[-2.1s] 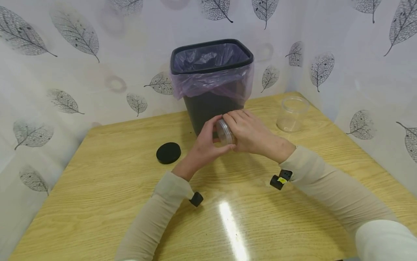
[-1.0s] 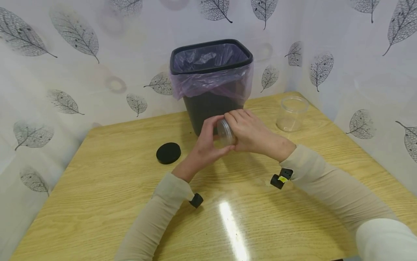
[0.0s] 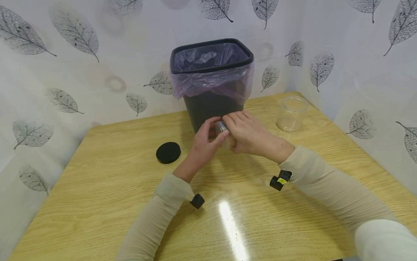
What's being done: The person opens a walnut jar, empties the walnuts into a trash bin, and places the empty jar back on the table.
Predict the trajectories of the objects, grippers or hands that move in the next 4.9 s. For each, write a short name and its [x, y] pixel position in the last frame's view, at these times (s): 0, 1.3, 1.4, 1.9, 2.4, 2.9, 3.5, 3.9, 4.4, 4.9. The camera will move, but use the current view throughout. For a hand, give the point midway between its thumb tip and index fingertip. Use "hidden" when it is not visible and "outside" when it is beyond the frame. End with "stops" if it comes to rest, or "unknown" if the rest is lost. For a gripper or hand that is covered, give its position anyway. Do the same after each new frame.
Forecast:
clear plastic jar: [240, 132] [240, 129] [240, 128] [243, 126] [244, 122] [245, 117] [245, 101] [248, 89] [251, 62] [247, 39]
clear round lid: [221, 133] [216, 146] [217, 149] [216, 154] stops
left hand: [224, 125] [222, 143] [223, 148] [222, 155] [215, 144] [190, 124] [167, 76] [174, 54] [186, 44] [195, 45]
right hand: [228, 131] [236, 128] [237, 127] [240, 125] [241, 122] [242, 116] [242, 101] [245, 90] [247, 64] [243, 39]

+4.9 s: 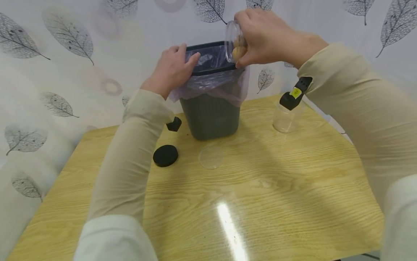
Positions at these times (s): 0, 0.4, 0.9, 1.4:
left hand: [190, 47] [191, 54] [190, 56] unknown
right hand: [238, 42] [232, 36] [233, 37] unknown

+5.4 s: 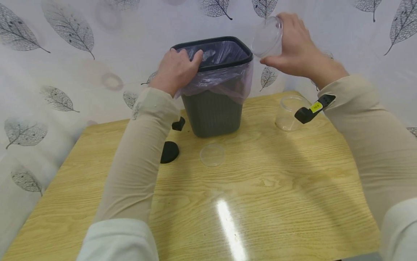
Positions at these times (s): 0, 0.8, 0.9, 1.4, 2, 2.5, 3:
clear plastic jar: [272, 39] [274, 68] [274, 74] [269, 91] [264, 109] [261, 118] hidden
right hand: [268, 38] [273, 61] [273, 64] [269, 83] [264, 101] [260, 110] unknown

